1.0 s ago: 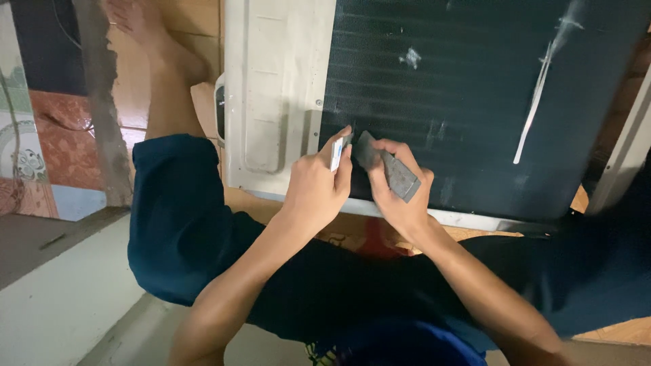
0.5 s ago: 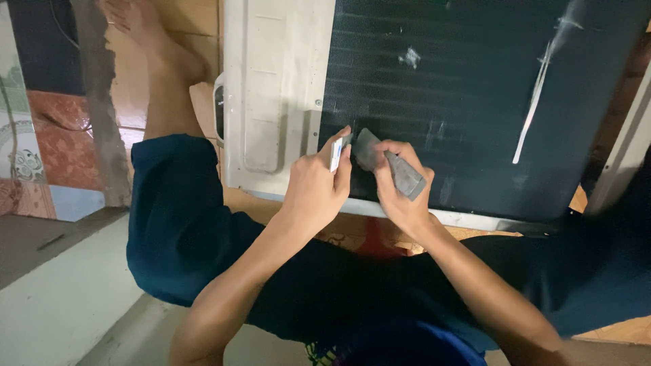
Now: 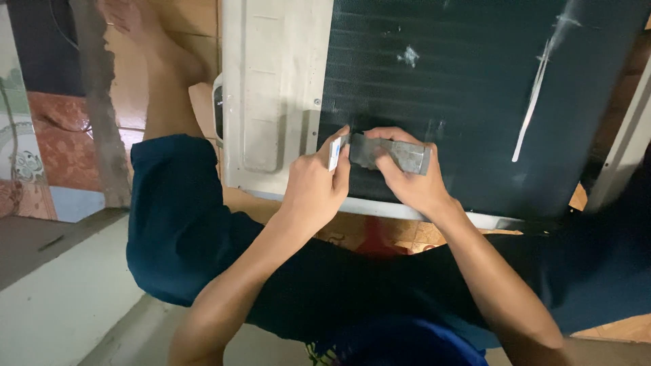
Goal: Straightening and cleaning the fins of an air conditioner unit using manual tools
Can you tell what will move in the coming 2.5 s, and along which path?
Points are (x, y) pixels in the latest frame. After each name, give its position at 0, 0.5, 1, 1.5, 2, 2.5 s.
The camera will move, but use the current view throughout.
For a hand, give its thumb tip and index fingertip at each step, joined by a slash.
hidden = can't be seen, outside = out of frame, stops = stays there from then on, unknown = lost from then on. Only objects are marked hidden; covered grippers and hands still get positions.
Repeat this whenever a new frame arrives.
right hand: (379, 153)/(366, 141) (378, 152)/(366, 139) (379, 141)/(361, 131) (369, 144)/(353, 133) (368, 153)/(359, 155) (369, 148)/(353, 157)

